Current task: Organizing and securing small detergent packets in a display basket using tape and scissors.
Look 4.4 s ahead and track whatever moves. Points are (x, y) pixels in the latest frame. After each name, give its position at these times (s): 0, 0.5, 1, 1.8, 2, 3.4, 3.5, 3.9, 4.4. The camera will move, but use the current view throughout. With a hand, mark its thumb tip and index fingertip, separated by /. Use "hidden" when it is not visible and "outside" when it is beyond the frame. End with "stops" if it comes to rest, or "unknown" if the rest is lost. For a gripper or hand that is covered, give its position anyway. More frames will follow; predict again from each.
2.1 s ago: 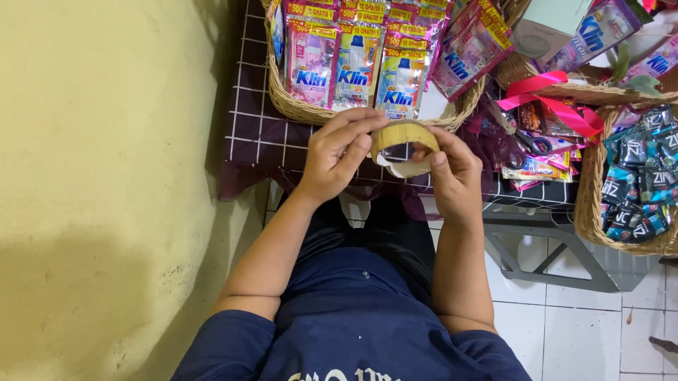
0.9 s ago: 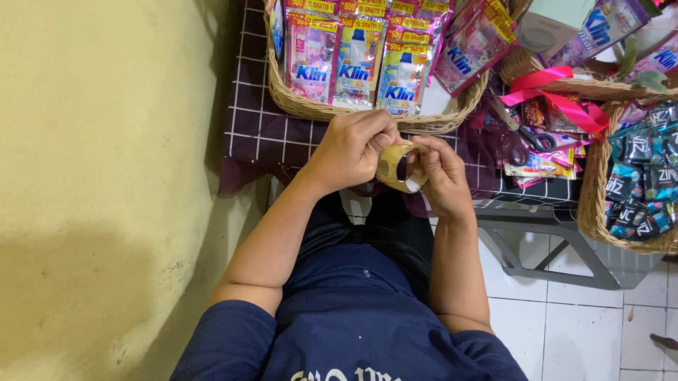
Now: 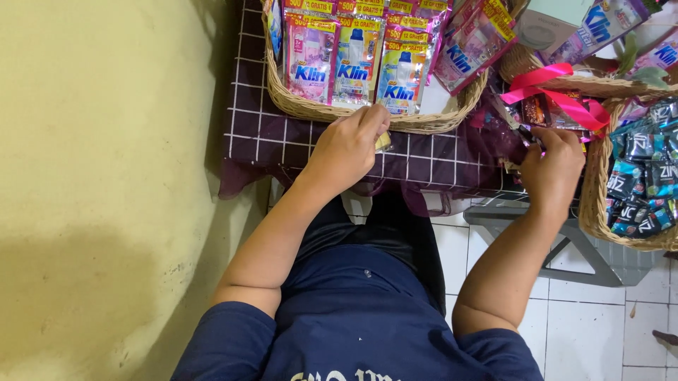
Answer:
black-handled scissors: (523, 128) (548, 138) (470, 172) (416, 166) (416, 166) (526, 142) stops
left hand: (370, 130)/(382, 123) (370, 123)/(377, 115) (375, 117)/(380, 114) (374, 119)/(377, 126) (376, 123)/(378, 129) (402, 139)/(396, 124) (401, 142)/(392, 123) (384, 131)/(381, 118) (386, 134)/(379, 117)
right hand: (537, 151)/(535, 131) (549, 176)/(561, 140) (483, 206)/(480, 162) (435, 194)/(424, 163) (434, 194)/(423, 167) (409, 138)/(411, 139) (415, 134)/(416, 134) (441, 98)/(442, 89) (422, 112)/(435, 94)

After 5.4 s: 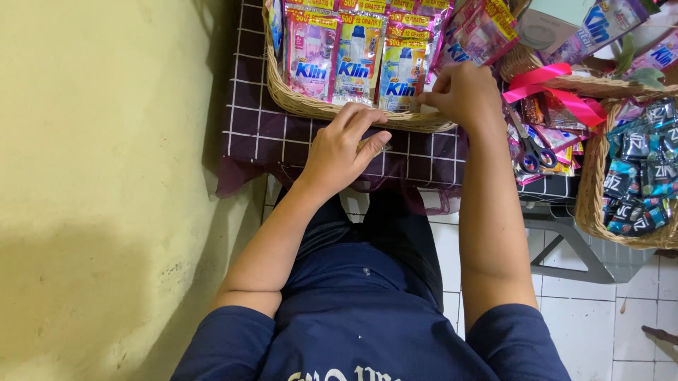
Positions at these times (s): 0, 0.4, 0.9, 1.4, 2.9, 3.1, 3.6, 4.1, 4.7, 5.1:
roll of yellowish clear tape: hidden (382, 160) (512, 128) (524, 124) stops
pink Klin detergent packet: (656, 56) (656, 56) (656, 56) (656, 56) (639, 57) (493, 95) (418, 119) (498, 44) (456, 64) (452, 65)
left hand: (390, 136)/(383, 119) (385, 124)/(384, 115) (400, 142)/(398, 123) (397, 140)/(401, 121) (398, 137)/(402, 119) (429, 155)/(430, 121) (400, 132)/(411, 119) (408, 98)/(417, 74) (409, 77)/(419, 40) (405, 76)/(415, 44)
right hand: (423, 101)/(440, 99) (406, 142)/(407, 118) (526, 140)/(540, 124) (581, 96)/(589, 97) (644, 71)/(675, 79) (499, 124)/(512, 123) (438, 125)/(449, 113) (506, 69)/(516, 61) (472, 79)/(493, 57) (469, 80)/(482, 56)

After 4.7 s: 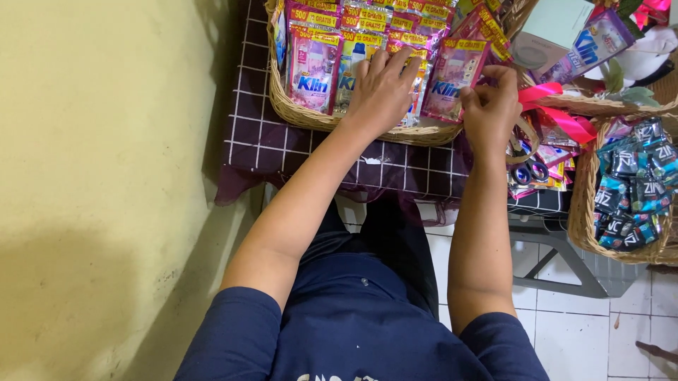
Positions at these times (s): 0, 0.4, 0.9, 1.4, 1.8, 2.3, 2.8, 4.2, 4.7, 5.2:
roll of yellowish clear tape: (520, 141) (520, 141) (520, 141) (520, 141) (520, 141) (520, 141) hidden (507, 137) stops
left hand: (407, 91)/(417, 56) (404, 90)/(413, 60) (404, 90)/(411, 61) (405, 90)/(413, 61) (403, 92)/(413, 63) (406, 87)/(419, 70) (399, 119)/(401, 115) (384, 131)/(392, 126) stops
right hand: (467, 94)/(487, 74) (465, 95)/(477, 73) (458, 101)/(474, 72) (456, 111)/(468, 85) (461, 104)/(454, 89) (459, 103)/(455, 90) (491, 109)/(486, 95) (509, 145)/(513, 149) (493, 148)/(507, 146) (516, 148)/(531, 142)

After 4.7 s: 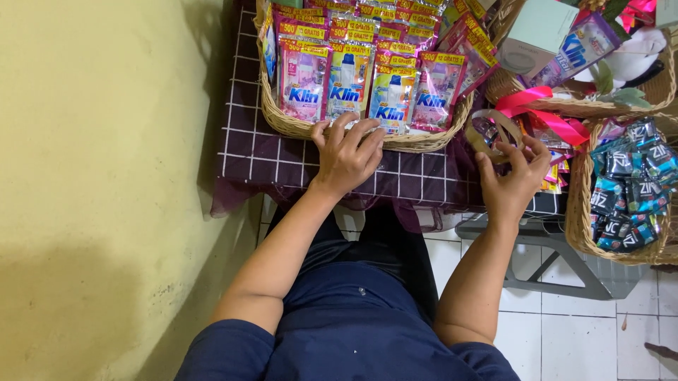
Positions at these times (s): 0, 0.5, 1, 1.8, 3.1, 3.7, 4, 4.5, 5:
roll of yellowish clear tape: (494, 135) (494, 135) (493, 135) (442, 136) (403, 159) (395, 163) (393, 162) (383, 172) (374, 175)
left hand: (376, 136)/(383, 131) (374, 134)/(382, 129) (378, 136)/(383, 132) (424, 159)/(408, 108) (373, 131)/(377, 141) (379, 126)/(392, 136) (378, 124)/(391, 131) (376, 127)/(391, 133) (388, 135)/(394, 135)
right hand: (486, 149)/(499, 146) (508, 149)/(523, 142) (526, 144)/(530, 131) (474, 150)/(482, 144) (398, 190)/(408, 184) (384, 188)/(405, 175) (381, 187)/(402, 172) (463, 159)/(469, 152) (514, 167)/(520, 148)

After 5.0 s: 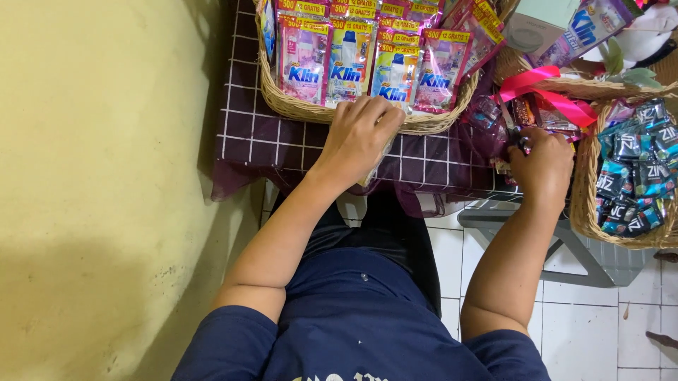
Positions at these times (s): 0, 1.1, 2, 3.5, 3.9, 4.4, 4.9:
roll of yellowish clear tape: (376, 161) (378, 162) (387, 139) (398, 139) (397, 137) (395, 147) (393, 153)
black-handled scissors: (515, 133) (458, 188) (428, 159) (512, 135) (512, 145) stops
left hand: (391, 120)/(397, 119) (395, 128)/(397, 126) (404, 171)/(395, 155) (396, 169)/(412, 143) (400, 167)/(413, 146) (396, 169)/(402, 142) (395, 172)/(390, 143)
right hand: (520, 153)/(526, 134) (471, 225)/(471, 187) (448, 185)/(440, 158) (518, 171)/(508, 150) (425, 142)/(428, 126) (424, 138)/(428, 140) (475, 66)/(479, 79)

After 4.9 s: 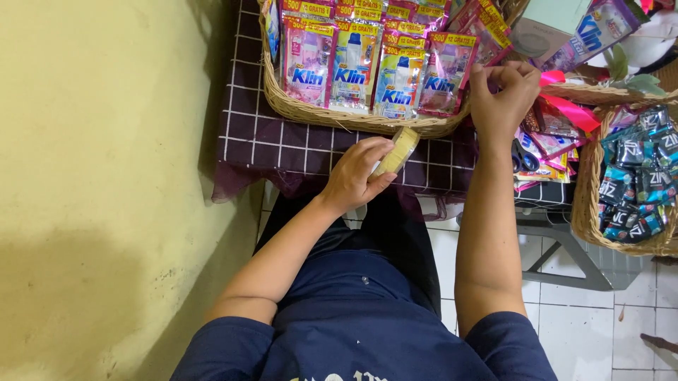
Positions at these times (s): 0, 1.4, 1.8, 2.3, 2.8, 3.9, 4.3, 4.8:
roll of yellowish clear tape: (395, 155) (395, 153) (396, 153) (399, 152) (398, 152) (385, 171) (382, 176) (374, 182)
left hand: (397, 174)/(393, 145) (396, 173)/(390, 145) (396, 173)/(390, 145) (392, 170)/(407, 150) (393, 170)/(398, 160) (399, 148)/(400, 149) (402, 148)/(395, 151) (388, 144)/(393, 142)
right hand: (479, 68)/(482, 82) (485, 55)/(507, 60) (476, 73)/(512, 48) (431, 139)/(420, 132) (416, 151)/(413, 138) (408, 144)/(403, 139) stops

